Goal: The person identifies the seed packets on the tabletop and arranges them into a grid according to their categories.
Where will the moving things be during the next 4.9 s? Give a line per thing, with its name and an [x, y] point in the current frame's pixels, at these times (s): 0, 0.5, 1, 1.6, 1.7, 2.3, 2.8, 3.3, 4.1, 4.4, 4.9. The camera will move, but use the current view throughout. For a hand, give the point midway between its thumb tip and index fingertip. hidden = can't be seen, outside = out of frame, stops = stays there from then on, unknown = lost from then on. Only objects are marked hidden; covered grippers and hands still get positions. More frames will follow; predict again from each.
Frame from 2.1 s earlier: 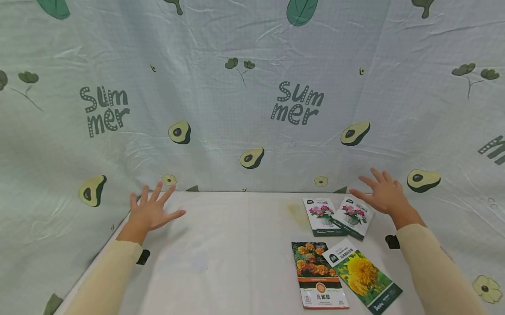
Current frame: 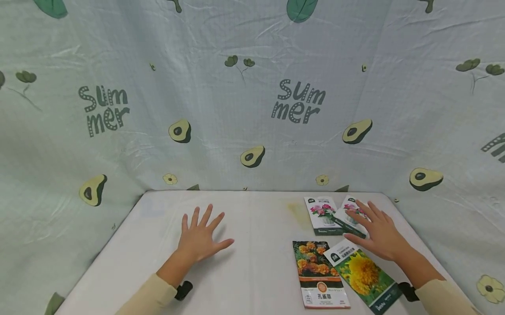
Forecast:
left hand: [225, 226] [247, 236] [265, 246] unknown
right hand: [342, 224] [340, 237] [339, 245] [333, 258] [333, 261] [334, 268] stops

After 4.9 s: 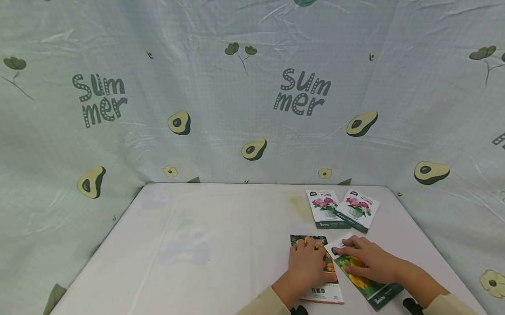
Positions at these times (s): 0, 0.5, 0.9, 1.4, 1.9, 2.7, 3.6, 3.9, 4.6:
orange marigold seed packet: [316, 268] [313, 269] [308, 270] [301, 270] [297, 270] [287, 270] [273, 272] [268, 272] [258, 272]
left hand: [330, 265] [328, 266] [324, 267] [318, 269] [314, 268] [305, 268] [290, 269] [286, 269] [276, 268]

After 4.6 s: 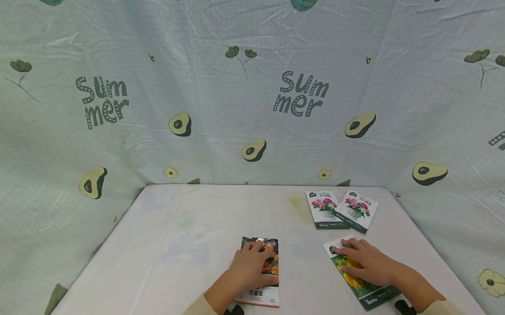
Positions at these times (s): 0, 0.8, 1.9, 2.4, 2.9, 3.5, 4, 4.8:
orange marigold seed packet: [257, 271] [246, 270] [236, 272] [231, 272] stops
yellow sunflower seed packet: [359, 271] [358, 271] [357, 271] [357, 272] [357, 272] [353, 272] [350, 273] [340, 272]
left hand: [275, 268] [263, 267] [252, 269] [248, 269] stops
right hand: [333, 262] [332, 261] [332, 261] [332, 261] [332, 261] [330, 261] [328, 261] [319, 261]

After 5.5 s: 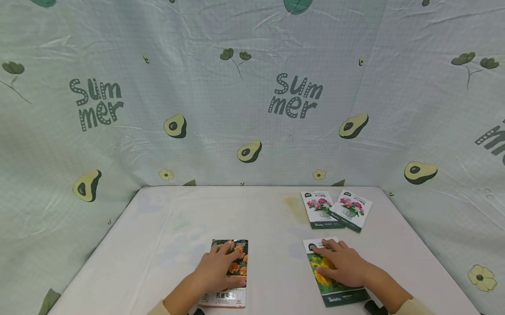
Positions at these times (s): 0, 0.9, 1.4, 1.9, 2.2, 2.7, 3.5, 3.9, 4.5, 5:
yellow sunflower seed packet: [331, 271] [325, 270] [321, 271] [315, 270] [310, 270] [307, 271] [300, 269] [298, 272] [293, 271] [288, 271]
right hand: [310, 261] [303, 260] [298, 260] [293, 260] [289, 260] [286, 261] [278, 259] [276, 262] [272, 261] [269, 261]

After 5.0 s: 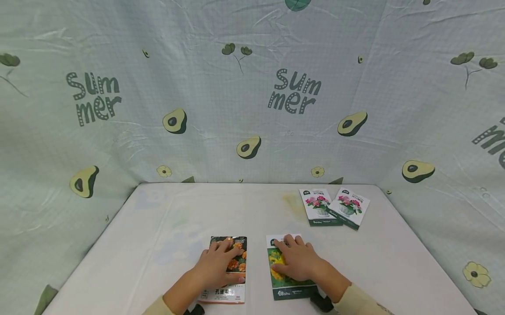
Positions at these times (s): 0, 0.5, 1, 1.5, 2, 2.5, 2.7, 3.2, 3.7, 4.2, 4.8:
right hand: [269, 256] [265, 255] [263, 255] [261, 256] [260, 256] [259, 255] [260, 256] [259, 257] [259, 257] [261, 252] [275, 229]

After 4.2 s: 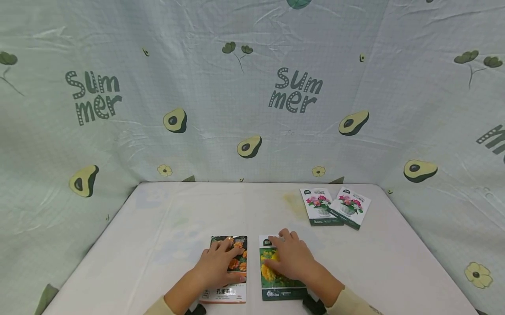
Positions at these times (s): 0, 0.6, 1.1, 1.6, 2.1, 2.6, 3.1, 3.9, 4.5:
right hand: [262, 251] [275, 229] [293, 208] [301, 197] [304, 192] [305, 192] [306, 194] [304, 198] [302, 197]

